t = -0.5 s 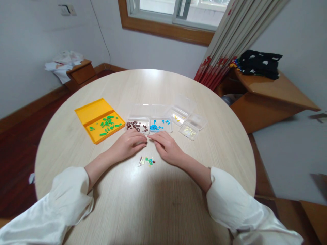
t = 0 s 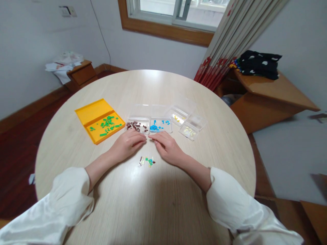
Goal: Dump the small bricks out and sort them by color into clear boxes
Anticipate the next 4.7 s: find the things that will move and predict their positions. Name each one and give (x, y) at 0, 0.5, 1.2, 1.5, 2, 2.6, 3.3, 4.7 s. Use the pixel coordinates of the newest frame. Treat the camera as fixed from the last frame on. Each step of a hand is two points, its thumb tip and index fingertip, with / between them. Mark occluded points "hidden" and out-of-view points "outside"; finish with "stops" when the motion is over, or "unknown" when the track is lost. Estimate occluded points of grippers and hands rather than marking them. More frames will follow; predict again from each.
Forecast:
small brown brick: (141, 159) (141, 159) (141, 159) (141, 159) (140, 160) (142, 150) (142, 147) hidden
left hand: (144, 141)/(146, 143) (128, 125)/(130, 127) (127, 125)/(130, 126) (128, 125)/(130, 126) (127, 125)/(130, 126) (129, 125)/(131, 128) (136, 132)/(136, 134) (130, 129)/(133, 129)
right hand: (155, 141)/(146, 139) (156, 142)/(147, 140) (156, 142)/(147, 140) (155, 142)/(147, 141) (148, 159)/(141, 162) (153, 151)/(142, 150) (153, 151)/(143, 152) (152, 157)/(147, 163)

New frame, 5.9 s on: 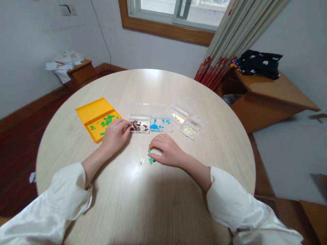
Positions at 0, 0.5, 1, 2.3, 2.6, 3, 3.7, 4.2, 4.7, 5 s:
small green brick: (149, 151) (151, 148) (151, 145) (149, 143) hidden hidden hidden hidden hidden hidden
green brick: (151, 160) (151, 160) (151, 160) (151, 160) (151, 160) (151, 160) (150, 152) (154, 137) (152, 137) (151, 138)
left hand: (130, 126)/(132, 127) (131, 126)/(133, 127) (136, 130)/(137, 130) (148, 144)/(150, 143) (126, 124)/(127, 124) (108, 117)/(105, 118) (122, 123)/(121, 122) (141, 135)/(144, 133) (146, 138)/(150, 136) (146, 138)/(150, 136)
right hand: (149, 153)/(151, 152) (150, 148)/(149, 149) (153, 145)/(148, 144) (149, 143)/(151, 140) (150, 158)/(148, 156) (152, 164)/(147, 160) (151, 155)/(149, 153) (155, 138)/(153, 137) (153, 139)/(150, 137) (152, 139)/(149, 138)

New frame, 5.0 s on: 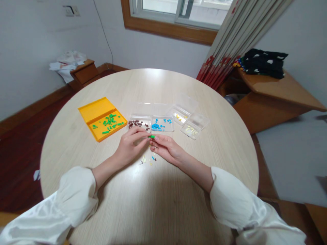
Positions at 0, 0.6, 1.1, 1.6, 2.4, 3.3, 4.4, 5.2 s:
green brick: (153, 137) (152, 137) (152, 137) (151, 137) (151, 138) (151, 139) (123, 118) hidden
left hand: (148, 137)/(152, 135) (148, 138)/(151, 135) (148, 139)/(151, 136) (148, 139)/(150, 137) (149, 140)/(151, 140) (150, 141)/(152, 140) (123, 119)/(122, 121) (109, 112)/(106, 115)
right hand: (154, 138)/(150, 137) (154, 138)/(150, 139) (154, 138)/(150, 141) (153, 138)/(150, 142) (151, 139)/(149, 143) (152, 139)/(149, 144) (152, 139)/(146, 143) (153, 140)/(146, 142)

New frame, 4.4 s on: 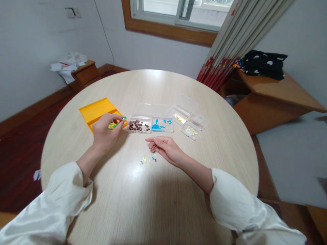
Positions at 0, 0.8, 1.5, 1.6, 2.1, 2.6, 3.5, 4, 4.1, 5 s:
left hand: (124, 120)/(122, 121) (110, 113)/(107, 116) (112, 112)/(107, 116) (112, 112)/(106, 115) (110, 111)/(105, 115) (111, 111)/(106, 117) (111, 119)/(114, 119) stops
right hand: (153, 139)/(147, 143) (153, 140)/(147, 143) (152, 141)/(146, 143) (152, 141)/(146, 144) (153, 141)/(146, 144) (152, 141)/(145, 144) (152, 142)/(145, 146) (148, 152)/(143, 154) (147, 155)/(141, 157) (145, 155)/(144, 158)

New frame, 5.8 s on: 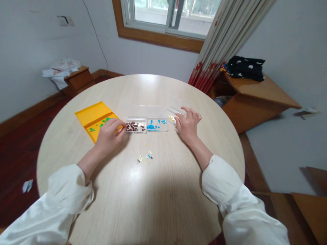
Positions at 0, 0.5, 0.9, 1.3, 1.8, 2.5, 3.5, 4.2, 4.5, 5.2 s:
small pale yellow brick: hidden hidden (147, 159) (147, 157) (163, 136) (179, 118) hidden hidden hidden hidden
left hand: (125, 127)/(126, 129) (141, 142)/(143, 143) (141, 143)/(145, 143) (145, 146)/(146, 145) (146, 145)/(147, 147) (145, 146)/(148, 149) (150, 145)/(144, 142) (145, 140)/(143, 139) (145, 140)/(143, 139) (143, 138)/(140, 137)
right hand: (176, 117)/(174, 116) (151, 151)/(149, 152) (147, 166)/(147, 163) (149, 157)/(148, 159) (164, 137)/(162, 137) (179, 120)/(176, 117) (146, 146)/(144, 145) (154, 140)/(150, 141) (168, 129)/(164, 129) (169, 131)/(163, 129)

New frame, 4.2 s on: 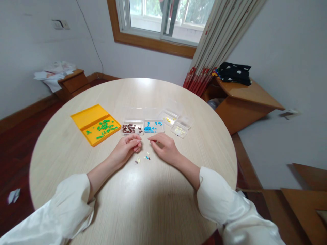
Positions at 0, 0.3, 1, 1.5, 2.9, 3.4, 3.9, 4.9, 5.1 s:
left hand: (143, 141)/(140, 140) (143, 140)/(140, 140) (140, 139)/(138, 138) (136, 137)/(134, 136) (142, 143)/(141, 145) stops
right hand: (152, 141)/(147, 142) (164, 130)/(160, 130) (165, 131)/(159, 130) (149, 155)/(146, 155) (183, 120)/(187, 132) (183, 121)/(185, 133) (169, 129)/(171, 136) (140, 163)/(134, 159) (140, 163)/(135, 160)

